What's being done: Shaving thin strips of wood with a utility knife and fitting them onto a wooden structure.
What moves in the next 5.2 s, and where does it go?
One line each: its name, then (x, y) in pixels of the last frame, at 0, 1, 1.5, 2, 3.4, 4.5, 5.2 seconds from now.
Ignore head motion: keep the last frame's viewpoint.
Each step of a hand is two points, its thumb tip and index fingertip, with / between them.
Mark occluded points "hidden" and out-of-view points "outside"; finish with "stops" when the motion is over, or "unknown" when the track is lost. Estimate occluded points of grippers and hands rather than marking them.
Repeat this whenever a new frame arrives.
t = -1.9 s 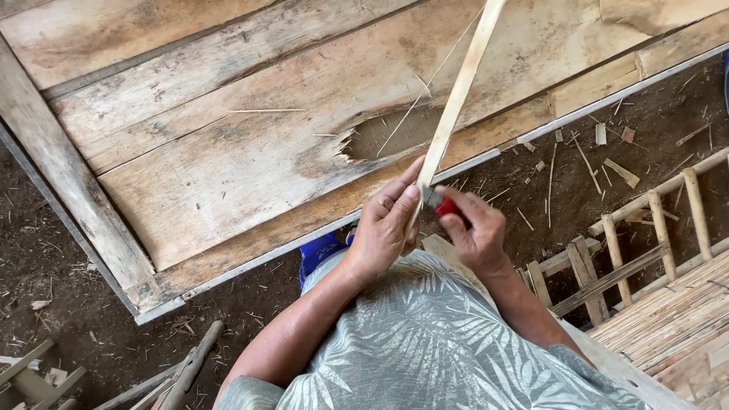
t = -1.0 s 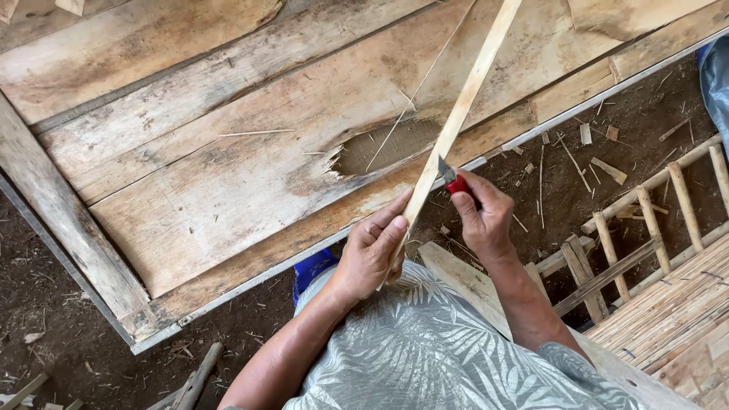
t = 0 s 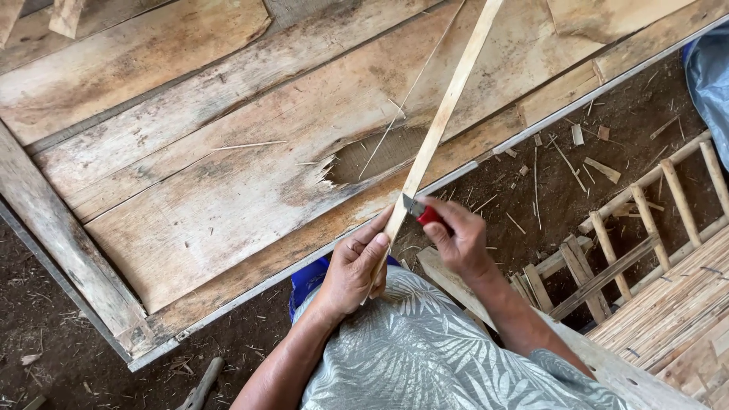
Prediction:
long thin pale wood strip: (443, 114) (469, 134) (470, 141) (447, 158) (395, 87) (407, 142) (425, 142)
red utility knife: (428, 215) (476, 164) (506, 131) (618, 102) (495, 122) (409, 223) (424, 203)
left hand: (386, 238)/(396, 208) (387, 260)/(400, 230) (372, 271)/(386, 243) (345, 274)/(361, 248) (375, 172)/(379, 157) (383, 208)/(386, 178) (386, 225)/(392, 193)
right hand: (430, 224)/(421, 202) (480, 172)/(470, 161) (512, 144)/(497, 131) (601, 101)/(603, 93) (502, 115)/(484, 115) (400, 234)/(397, 209) (421, 211)/(415, 193)

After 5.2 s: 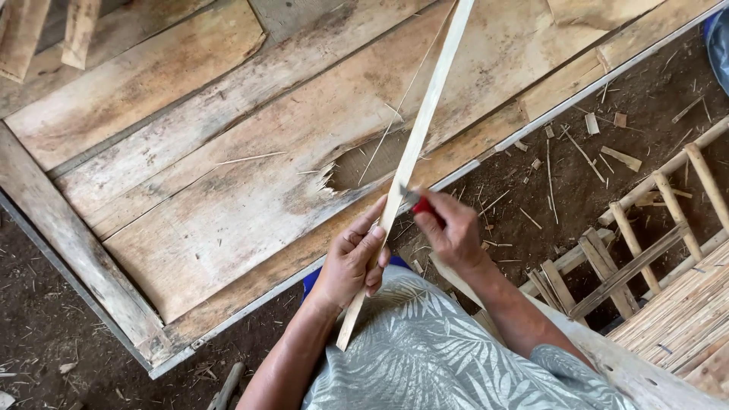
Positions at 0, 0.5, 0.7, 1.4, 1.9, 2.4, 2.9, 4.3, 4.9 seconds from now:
long thin pale wood strip: (415, 146) (415, 162) (425, 171) (454, 172) (462, 168) (469, 166) (462, 136) (486, 103) (481, 122)
red utility knife: (420, 205) (442, 176) (459, 168) (501, 152) (505, 145) (531, 120) (505, 116) (540, 143) (460, 221)
left hand: (381, 230)/(386, 198) (376, 246)/(385, 212) (380, 256)/(390, 221) (387, 282)/(396, 244) (393, 278)/(401, 239) (393, 278)/(404, 242) (389, 245)/(396, 212) (419, 207)/(428, 200) (435, 214)/(447, 221)
right hand: (417, 213)/(411, 195) (437, 184)/(436, 166) (454, 175)/(453, 157) (497, 166)/(496, 142) (502, 157)/(502, 135) (528, 134)/(520, 117) (486, 136)/(491, 118) (543, 148)/(532, 137) (459, 228)/(447, 211)

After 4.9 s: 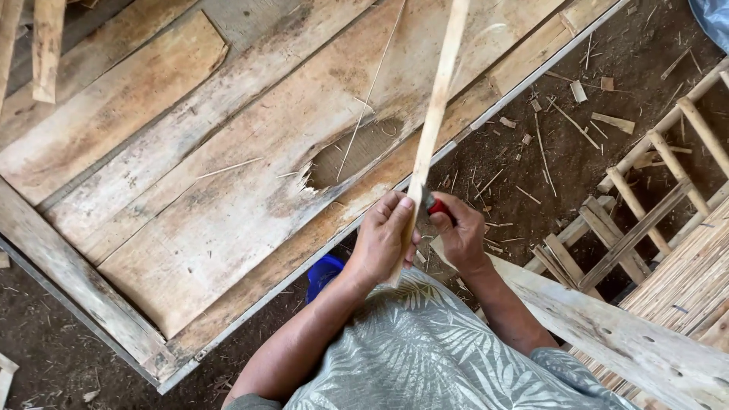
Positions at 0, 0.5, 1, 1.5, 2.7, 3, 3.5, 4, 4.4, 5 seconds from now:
long thin pale wood strip: (437, 105) (445, 104) (467, 95) (470, 100) (451, 109) (449, 109) (437, 116) (446, 120) (440, 108) (440, 122)
red utility knife: (436, 206) (440, 200) (457, 182) (485, 156) (460, 165) (448, 185) (448, 163) (484, 129) (445, 176) (464, 139)
left hand: (406, 201)/(419, 207) (411, 206)/(421, 214) (418, 207)/(426, 218) (421, 209)/(429, 219) (413, 213)/(419, 222) (410, 212)/(417, 221) (407, 214)/(415, 223) (405, 224)/(413, 232) (405, 210)/(412, 220) (403, 227)/(410, 235)
right hand: (435, 212)/(424, 198) (438, 206)/(430, 189) (460, 188)/(446, 179) (496, 158)/(470, 144) (463, 172)/(448, 173) (451, 188)/(436, 191) (452, 167)/(437, 168) (489, 134)/(467, 129) (449, 180)/(432, 176) (472, 145)/(455, 147)

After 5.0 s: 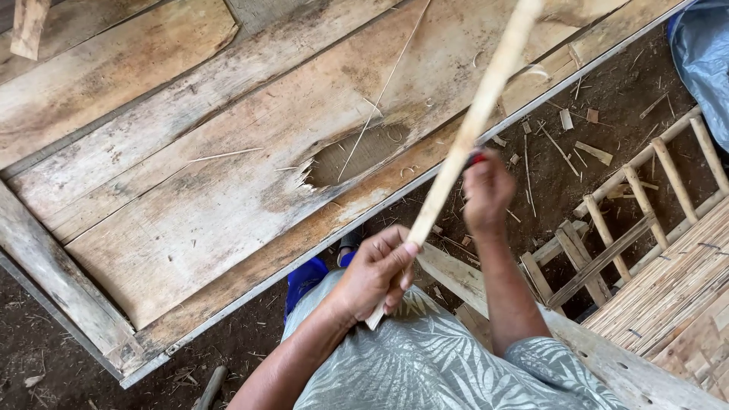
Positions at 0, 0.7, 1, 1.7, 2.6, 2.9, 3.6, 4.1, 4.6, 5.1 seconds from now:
long thin pale wood strip: (464, 142) (458, 140) (473, 142) (476, 138) (461, 136) (472, 121) (439, 109) (461, 118) (427, 107) (453, 120)
red utility knife: (476, 159) (461, 176) (531, 155) (480, 188) (504, 144) (514, 130) (505, 180) (482, 154) (460, 220) (471, 158)
left hand: (413, 243)/(419, 252) (409, 237)/(415, 244) (411, 250)/(415, 258) (414, 240)/(416, 249) (413, 231)/(428, 220) (400, 233)/(410, 221) (398, 205)/(406, 208) (407, 216)/(415, 219) (396, 198)/(405, 198) (407, 217)/(417, 218)
right hand: (485, 167)/(465, 166) (460, 184)/(450, 176) (530, 167)/(508, 154) (482, 196)/(462, 184) (468, 146)/(469, 131) (481, 123)/(482, 131) (468, 176)/(468, 179) (465, 143)/(464, 146) (438, 225)/(447, 226) (455, 149)/(458, 147)

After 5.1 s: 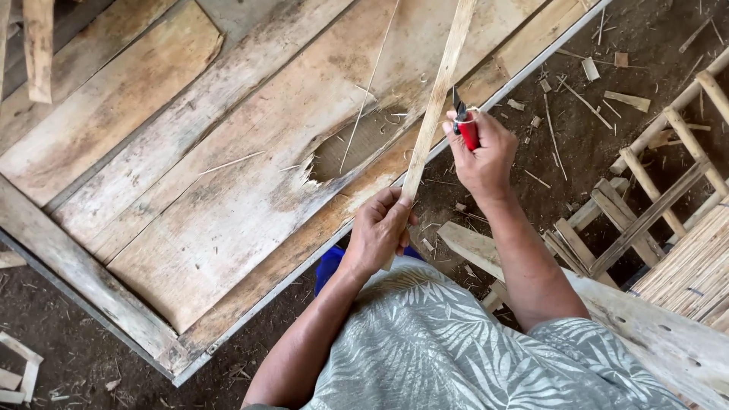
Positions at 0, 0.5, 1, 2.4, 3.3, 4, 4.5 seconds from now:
long thin pale wood strip: (440, 93) (421, 88) (437, 95) (458, 110) (475, 117) (446, 144) (339, 193)
red utility knife: (467, 130) (431, 205) (439, 189) (471, 130) (502, 108) (491, 115) (408, 155)
left hand: (406, 200)/(417, 199) (395, 190)/(406, 189) (409, 197)/(420, 202) (410, 218)/(417, 224) (404, 247)/(410, 253) (298, 228)/(332, 214) (283, 206)/(287, 198)
right hand: (448, 122)/(452, 121) (416, 208)/(422, 206) (434, 197)/(429, 182) (475, 139)/(462, 135) (504, 116)/(488, 119) (470, 129)/(487, 124) (401, 178)/(404, 173)

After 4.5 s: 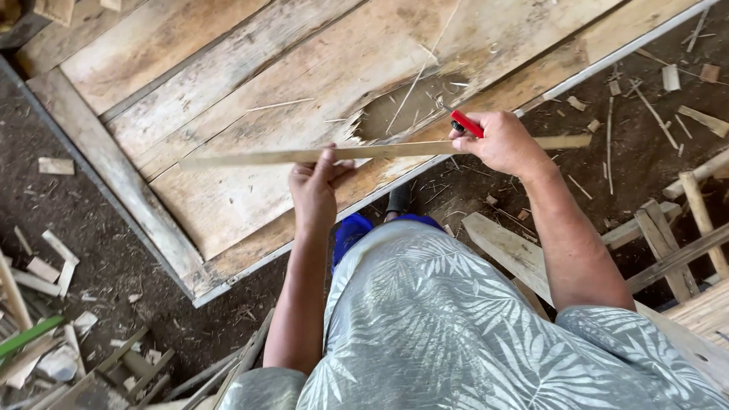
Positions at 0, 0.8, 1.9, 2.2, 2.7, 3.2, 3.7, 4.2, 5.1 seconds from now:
long thin pale wood strip: (387, 150) (322, 145) (243, 166) (236, 164) (249, 159) (255, 166) (253, 170) stops
red utility knife: (467, 124) (425, 146) (346, 80) (347, 82) (318, 115) (228, 155) (230, 157) (232, 156) (244, 151)
left hand: (330, 153)/(334, 147) (317, 141)/(315, 138) (235, 179)/(242, 181) (261, 174)/(232, 163) (275, 169)/(245, 161) (281, 177)/(261, 171) (281, 178)/(260, 172) (279, 177)/(257, 170) (280, 177)/(253, 169)
right hand: (454, 147)/(458, 142) (418, 175)/(416, 164) (346, 99)/(349, 89) (353, 94)/(361, 89) (322, 128)/(321, 118) (228, 157)/(222, 153) (228, 155)/(229, 154) (231, 154)/(232, 153) (245, 147)/(243, 147)

